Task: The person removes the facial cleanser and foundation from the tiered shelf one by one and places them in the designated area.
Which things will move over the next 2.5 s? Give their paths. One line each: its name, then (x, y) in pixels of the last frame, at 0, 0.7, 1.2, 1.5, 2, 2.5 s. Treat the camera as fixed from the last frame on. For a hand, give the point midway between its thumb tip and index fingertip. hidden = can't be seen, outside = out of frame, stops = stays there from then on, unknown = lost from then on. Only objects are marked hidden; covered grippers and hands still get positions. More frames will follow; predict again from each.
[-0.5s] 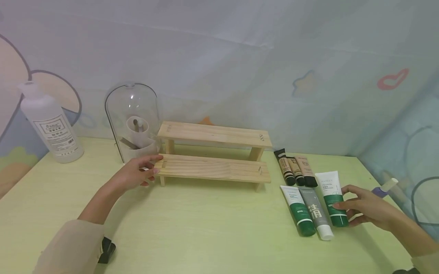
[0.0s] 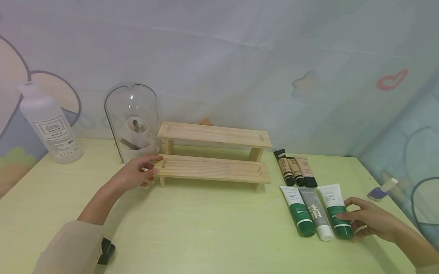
right hand: (331, 208) (327, 207) (330, 208) (331, 208) (333, 205) (328, 192)

